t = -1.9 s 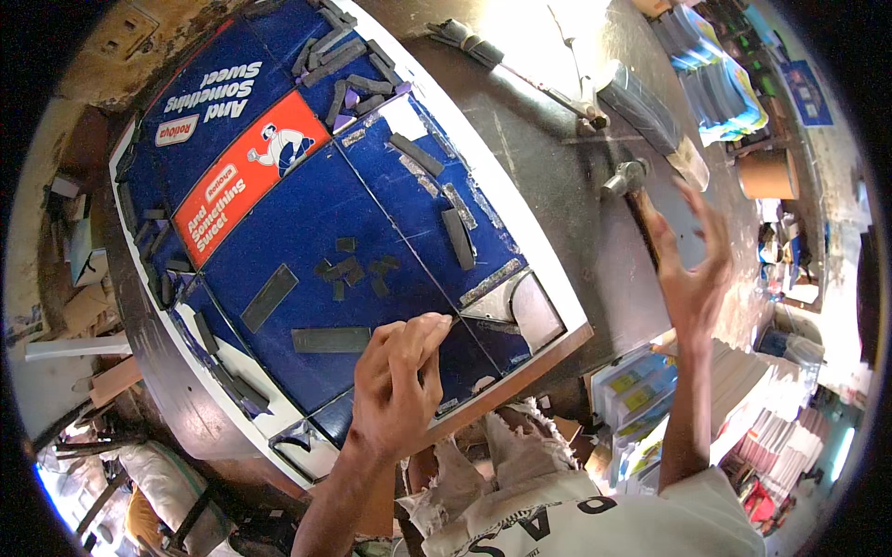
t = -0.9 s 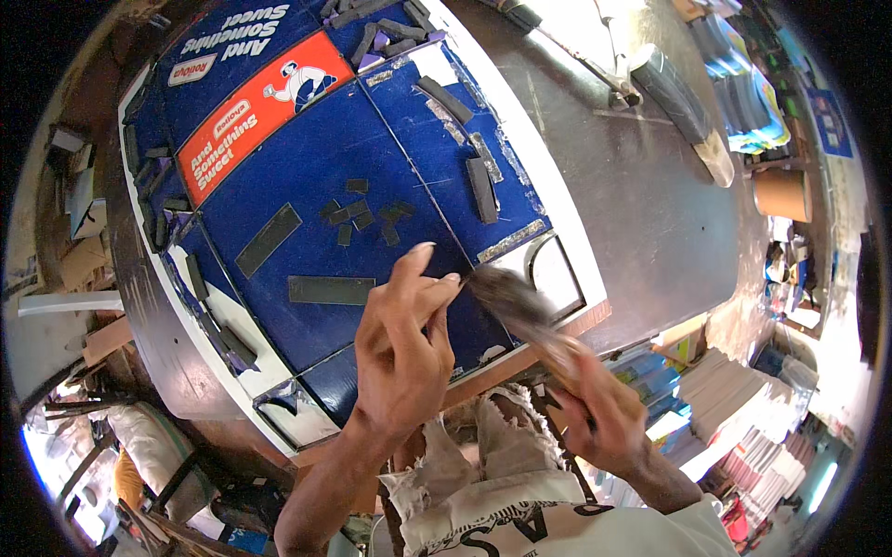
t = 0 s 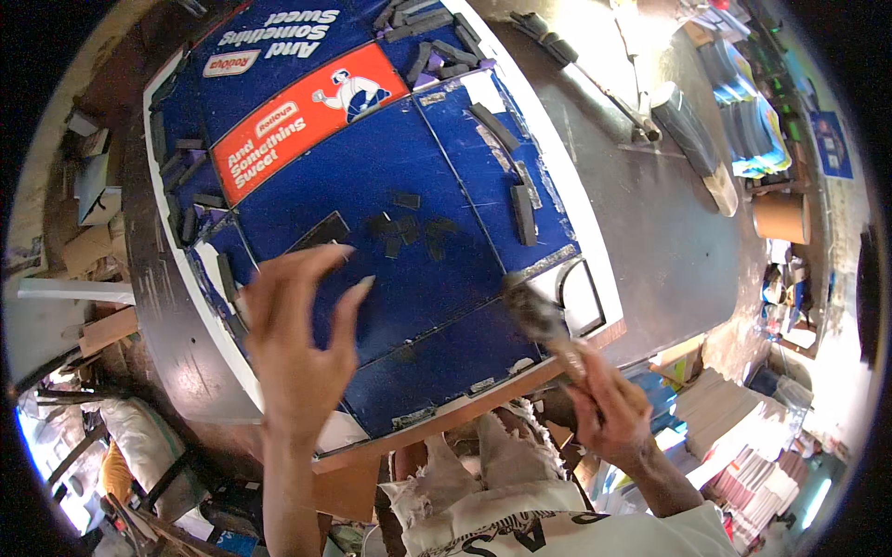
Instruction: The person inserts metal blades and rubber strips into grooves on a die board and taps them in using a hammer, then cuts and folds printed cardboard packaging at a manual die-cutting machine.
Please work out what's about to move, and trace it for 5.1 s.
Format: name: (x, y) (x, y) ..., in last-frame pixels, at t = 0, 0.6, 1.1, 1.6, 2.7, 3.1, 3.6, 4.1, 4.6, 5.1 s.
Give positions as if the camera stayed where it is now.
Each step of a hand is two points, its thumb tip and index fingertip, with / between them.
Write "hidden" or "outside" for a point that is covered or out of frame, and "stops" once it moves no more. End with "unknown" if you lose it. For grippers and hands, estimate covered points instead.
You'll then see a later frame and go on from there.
ball-peen hammer with wooden handle: (560, 343) (657, 257) (657, 257) (657, 257) (657, 257) (657, 257) (665, 251) (556, 387) (520, 369) (522, 395)
long flat black strip: (347, 288) (310, 275) stops
small black shim piece: hidden (428, 249) (426, 392) (433, 383) (475, 351) (461, 321) (462, 311) (465, 313) hidden hidden
left hand: (356, 288)/(338, 248) (435, 256)/(430, 239) (412, 392)/(410, 383) (421, 395)/(418, 378) (437, 357)/(397, 290) (443, 333)/(437, 269) (446, 335)/(449, 309) (438, 338)/(444, 310) (420, 362)/(352, 297) (402, 344)/(340, 286)
right hand: (578, 390)/(580, 343) (638, 304)/(666, 266) (477, 255)/(450, 234) (479, 384)/(472, 371) (505, 368)/(490, 341) (505, 349)/(479, 318) (666, 283)/(682, 264) (547, 423)/(554, 400) (525, 418)/(539, 396) (529, 422)/(534, 401)

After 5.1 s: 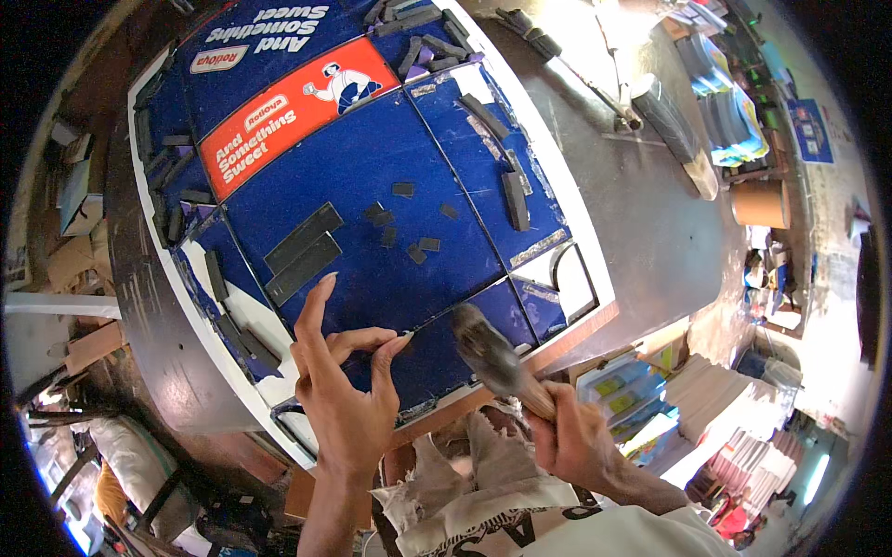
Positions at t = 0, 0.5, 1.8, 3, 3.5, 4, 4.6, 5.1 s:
ball-peen hammer with wooden handle: (521, 383) (663, 259) (648, 264) (648, 264) (648, 264) (664, 255) (503, 367) (500, 367)
small black shim piece: hidden (418, 247) (477, 413) (442, 337) (438, 320) (427, 320) stops
left hand: (399, 338)/(335, 280) (420, 259)/(407, 237) (458, 428)/(458, 413) (399, 352)/(387, 309) (410, 345)/(411, 296) (403, 347)/(403, 323) (401, 343)/(394, 314) (405, 341)/(392, 318)
right hand: (530, 410)/(533, 388) (659, 289)/(672, 280) (494, 411)/(483, 400) (470, 348)/(458, 330) (460, 332)/(452, 322) (657, 284)/(665, 277) (514, 420)/(526, 387) (513, 416)/(525, 384)

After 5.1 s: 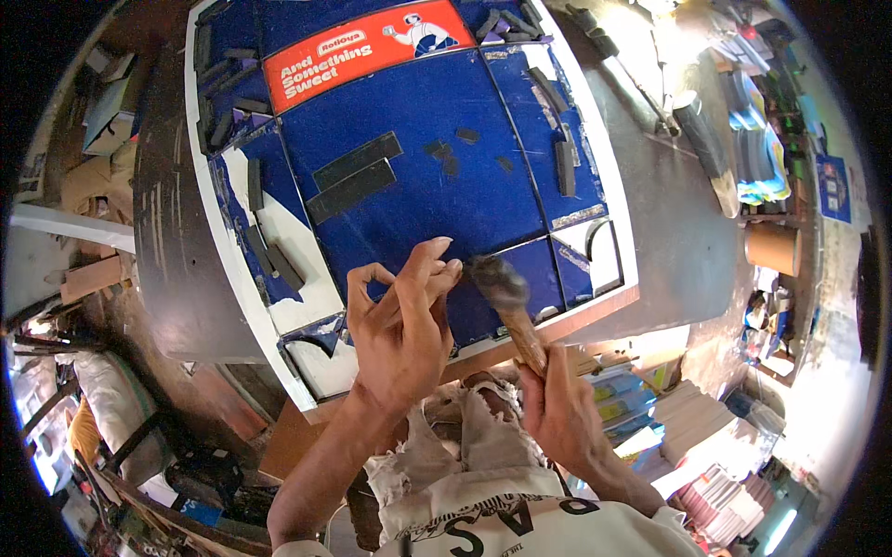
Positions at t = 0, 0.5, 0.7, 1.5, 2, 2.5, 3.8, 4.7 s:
ball-peen hammer with wooden handle: (520, 329) (600, 372) (501, 326) (529, 332) (612, 367) (598, 341) (698, 263) (711, 255)
small black shim piece: hidden hidden hidden hidden hidden hidden (520, 160) (611, 356)
left hand: (433, 286)/(431, 253) (384, 314)/(309, 244) (375, 311)/(335, 254) (383, 287)/(355, 228) (317, 402)/(320, 418) (507, 325)/(511, 296) (512, 162)/(521, 146) (613, 361)/(581, 341)
right hand: (525, 382)/(541, 352) (554, 404)/(559, 387) (508, 383)/(520, 368) (510, 371)/(527, 356) (621, 390)/(577, 409) (594, 358)/(556, 377) (709, 267)/(705, 277) (627, 370)/(625, 349)

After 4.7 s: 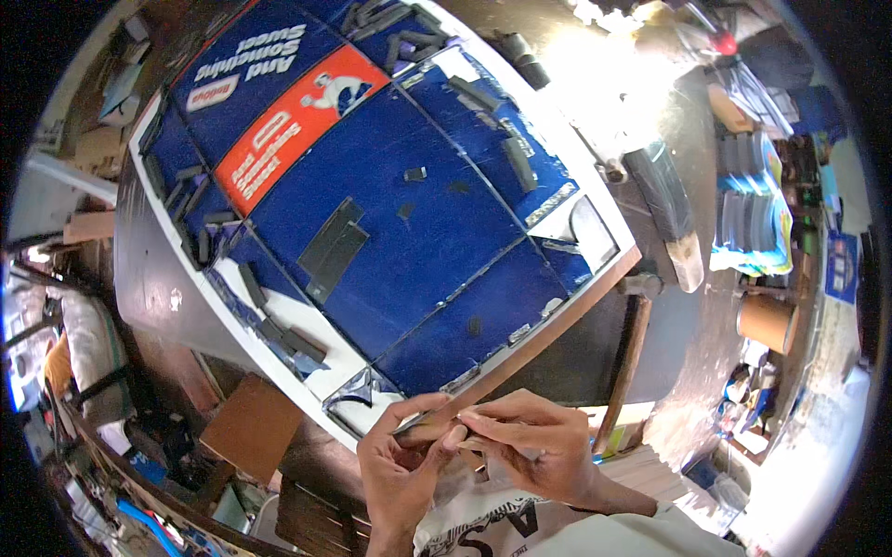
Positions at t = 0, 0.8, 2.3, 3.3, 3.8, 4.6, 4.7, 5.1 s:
ball-peen hammer with wooden handle: (633, 341) (633, 341) (633, 341) (524, 371) (510, 353) (527, 361) (587, 409) (516, 368)
small black shim piece: (461, 425) (446, 306) (439, 309) (443, 307) (443, 308) hidden hidden hidden
left hand: (464, 430)/(440, 399) (430, 332)/(397, 274) (423, 340)/(394, 281) (426, 331)/(405, 277) (424, 330)/(399, 273) (388, 352)/(339, 290) (386, 357)/(345, 294) (388, 358)/(367, 299)
right hand: (479, 445)/(468, 424) (485, 312)/(451, 311) (471, 341)/(453, 300) (538, 405)/(542, 351) (534, 398)/(531, 347) (536, 404)/(544, 352) (550, 419)/(560, 372) (532, 408)/(530, 364)

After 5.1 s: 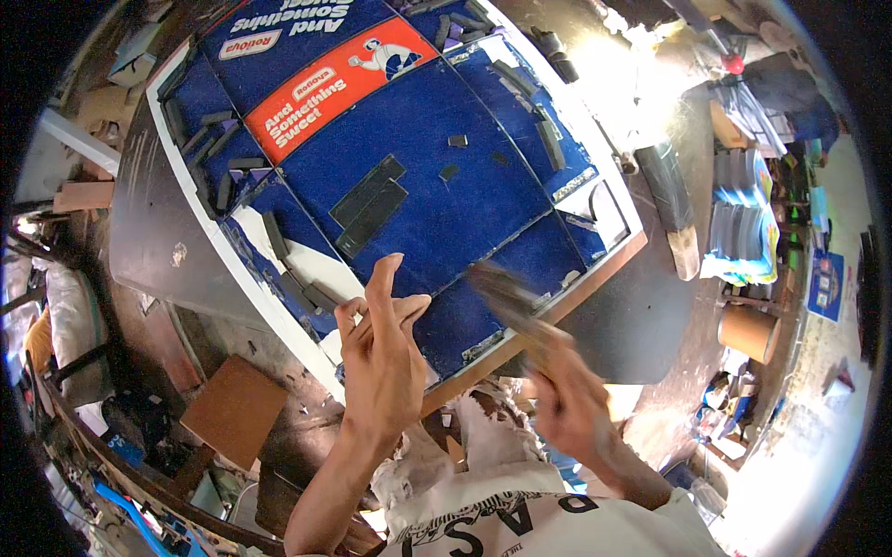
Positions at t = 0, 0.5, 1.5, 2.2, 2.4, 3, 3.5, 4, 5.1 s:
ball-peen hammer with wooden handle: (534, 331) (571, 348) (554, 360) (639, 323) stops
small black shim piece: hidden hidden (467, 285) (467, 285) (460, 284) (428, 417) (443, 419) (434, 373) (404, 272)
left hand: (404, 323)/(395, 257) (416, 315)/(402, 261) (446, 231)/(442, 203) (333, 420)/(343, 404) (391, 445)/(400, 429) (417, 418)/(412, 409) (427, 420)/(431, 412) (423, 376)/(427, 378) (376, 302)/(372, 230)
right hand: (548, 371)/(550, 325) (552, 377)/(551, 348) (548, 377)/(544, 356) (541, 293)/(541, 265) (480, 291)/(456, 272) (444, 427)/(436, 417) (456, 418)/(438, 411) (453, 382)/(435, 371) (426, 281)/(418, 270)

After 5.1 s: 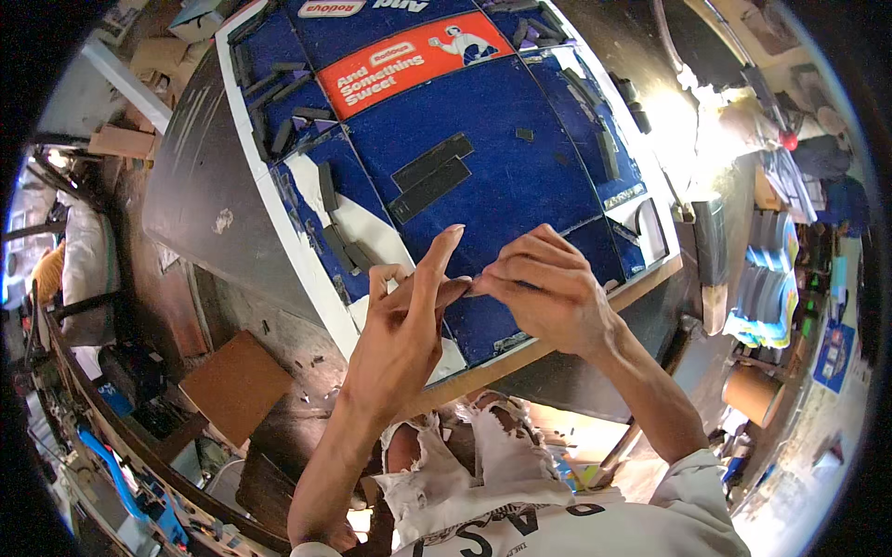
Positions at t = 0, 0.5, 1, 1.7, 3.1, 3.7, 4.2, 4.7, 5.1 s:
ball-peen hammer with wooden handle: (669, 359) (669, 359) (688, 385) (528, 338) (589, 309) (600, 301) stops
small black shim piece: (524, 135) (524, 135) (524, 135) (524, 135) (522, 113) (495, 248) (460, 384) (449, 399) (461, 402)
left hand: (433, 309)/(452, 236) (440, 307)/(450, 264) (446, 307)/(453, 263) (454, 303)/(433, 242) (524, 130)/(526, 113) (507, 271)/(523, 257) (452, 401)/(451, 385) (438, 404)/(440, 392) (452, 413)/(451, 386)
right hand: (491, 297)/(487, 285) (594, 277)/(620, 235) (668, 393)/(652, 386) (534, 383)/(545, 346) (599, 341)/(618, 308) (577, 311)/(578, 288) (476, 390)/(473, 374) (464, 413)/(462, 386) (488, 399)/(473, 390)

